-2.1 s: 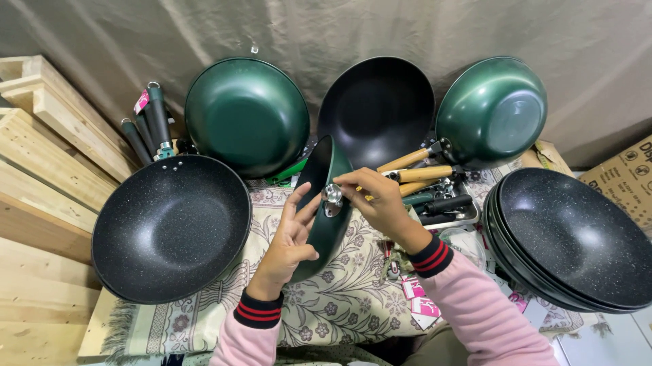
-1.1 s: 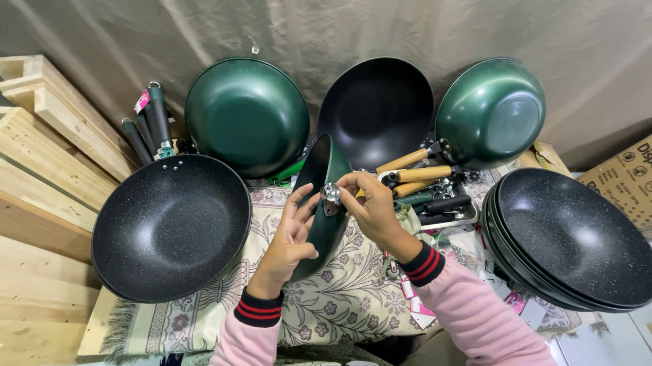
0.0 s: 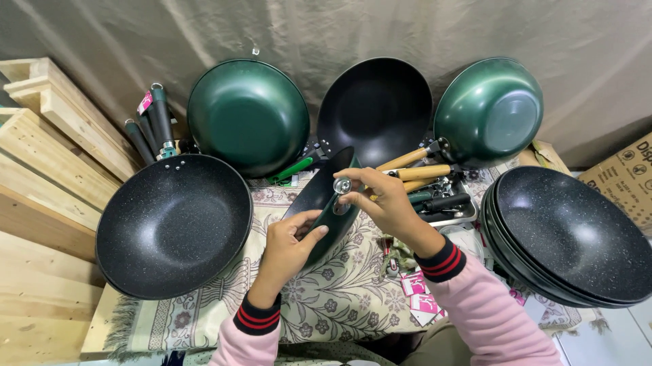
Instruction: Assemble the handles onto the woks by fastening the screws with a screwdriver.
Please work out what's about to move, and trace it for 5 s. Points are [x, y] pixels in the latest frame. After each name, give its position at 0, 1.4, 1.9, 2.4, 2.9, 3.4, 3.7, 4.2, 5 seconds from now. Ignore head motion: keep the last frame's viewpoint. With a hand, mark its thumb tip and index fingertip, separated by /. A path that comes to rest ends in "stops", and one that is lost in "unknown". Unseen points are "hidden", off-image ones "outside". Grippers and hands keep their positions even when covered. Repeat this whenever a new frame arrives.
green wok with black interior and metal bracket: [324, 208] [315, 198] [314, 198] [315, 205] [310, 210] [307, 221] [307, 219] [306, 219] [312, 202]
left hand: [327, 228]/[326, 213] [301, 213]/[302, 209] [301, 213]/[302, 209] [307, 217]/[310, 213] [311, 223]/[315, 221] [312, 226]/[315, 224] [312, 226]/[315, 225] [314, 228]/[317, 226] [312, 217]/[324, 216]
right hand: [341, 196]/[337, 172] [443, 256]/[445, 253] [444, 254]/[446, 254] [455, 240]/[459, 235] [343, 159]/[337, 151] [320, 215]/[314, 217] [327, 216]/[321, 220] [326, 218]/[323, 221] [351, 151]/[349, 150]

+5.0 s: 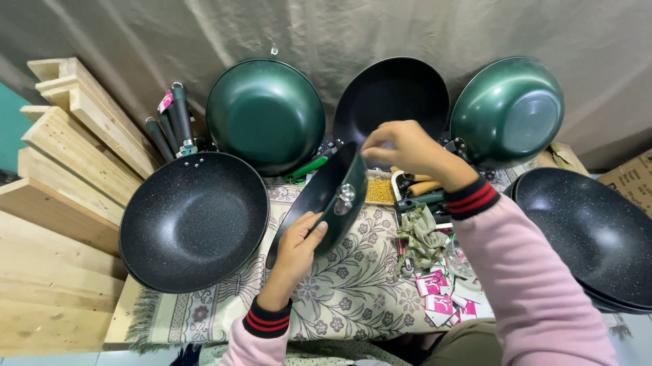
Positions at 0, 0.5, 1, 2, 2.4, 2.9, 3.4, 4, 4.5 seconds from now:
green wok with black interior and metal bracket: [324, 203] [326, 190] [323, 190] [321, 190] [322, 189] [323, 190] [322, 190] [322, 196] [317, 196]
small metal nut: hidden hidden hidden hidden hidden hidden hidden [404, 221] [340, 203]
left hand: [324, 219]/[336, 217] [331, 217]/[333, 198] [319, 213]/[319, 195] [320, 215]/[321, 197] [320, 215]/[323, 199] [321, 214]/[323, 199] [322, 216]/[324, 198] [334, 218]/[337, 203] [332, 218]/[336, 202]
right hand: [363, 153]/[361, 152] [450, 210]/[452, 210] [461, 251]/[457, 250] [467, 252]/[463, 249] [452, 256]/[450, 253] [451, 260]/[453, 261] [448, 258]/[452, 258] [384, 222]/[383, 215] [342, 206]/[342, 201]

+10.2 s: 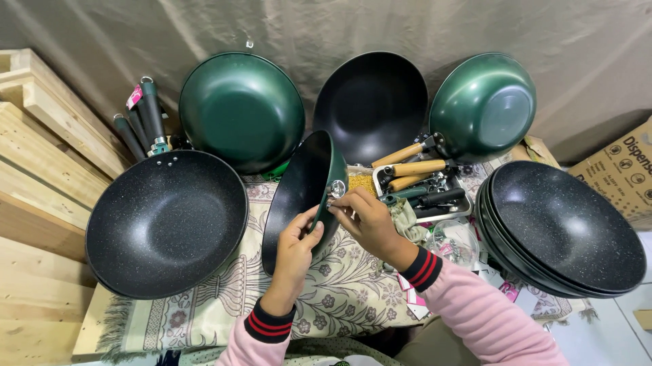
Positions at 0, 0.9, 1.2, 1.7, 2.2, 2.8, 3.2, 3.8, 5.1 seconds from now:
green wok with black interior and metal bracket: [305, 198] [304, 199] [304, 199] [304, 199] [311, 215] [331, 252] [324, 257] [321, 248] [310, 243]
crumpled pale green rag: [406, 221] [406, 221] [406, 221] [406, 221] [406, 221] [406, 221] [406, 221] [406, 221] [416, 239]
left hand: [325, 222]/[327, 206] [322, 221]/[326, 208] [323, 221]/[327, 207] [324, 222]/[327, 208] [353, 240]/[346, 203] [352, 215]/[355, 195] [300, 195]/[290, 187] [281, 202]/[271, 200] [399, 238]/[391, 230]
right hand: [332, 207]/[333, 204] [333, 207]/[333, 202] [333, 209]/[334, 204] [331, 209]/[334, 204] [346, 197]/[346, 190] [377, 198]/[378, 194] [369, 196]/[360, 184] [381, 217]/[375, 205] [427, 210]/[412, 193]

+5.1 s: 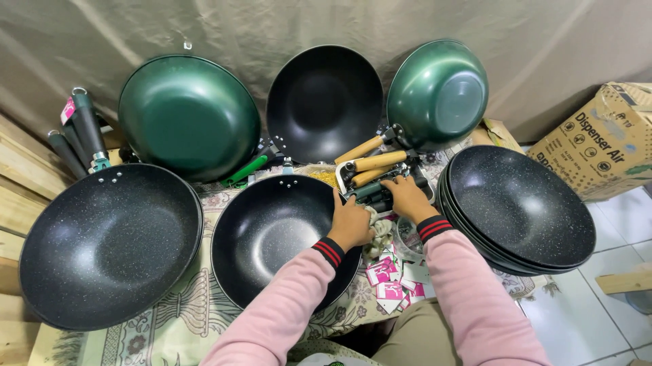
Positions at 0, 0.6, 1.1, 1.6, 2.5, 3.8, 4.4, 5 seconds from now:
green wok with black interior and metal bracket: [285, 244] [285, 244] [285, 244] [285, 244] [275, 244] [293, 257] [284, 254] [284, 254]
red and white screwdriver: hidden hidden hidden hidden hidden [363, 162] [296, 224] [292, 225]
crumpled pale green rag: [379, 232] [376, 229] [373, 230] [364, 219] stops
left hand: [373, 230]/[364, 223] [375, 233]/[368, 222] [369, 234]/[366, 220] [359, 221]/[362, 204] [336, 205]/[340, 194] [281, 227]/[272, 203] [305, 236]/[297, 221] [299, 233]/[291, 221]
right hand: [399, 200]/[384, 184] [395, 193]/[391, 188] [380, 222]/[378, 221] [364, 236]/[362, 230] [343, 247]/[347, 219] [364, 182]/[359, 156] [291, 246]/[292, 229] [287, 245]/[290, 229]

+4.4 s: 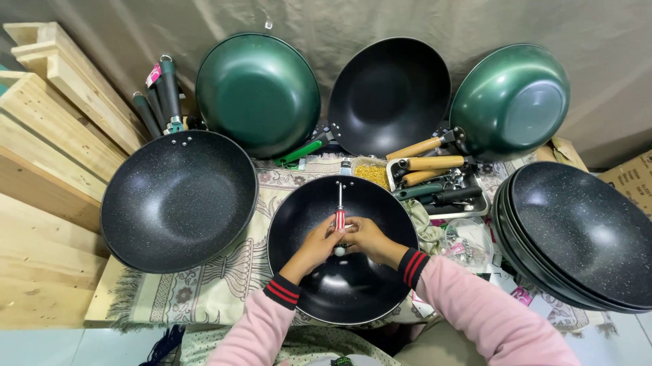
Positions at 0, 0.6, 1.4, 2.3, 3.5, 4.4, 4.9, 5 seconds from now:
red and white screwdriver: [340, 219] [337, 218] [338, 215] [340, 210] [341, 206] [345, 203] [347, 208] [347, 209]
right hand: [333, 239]/[334, 223] [330, 238]/[332, 223] [330, 230]/[334, 218] [331, 225]/[337, 223] [337, 223]/[340, 216] [337, 223]/[347, 216] [341, 226]/[349, 219] [341, 227]/[349, 219]

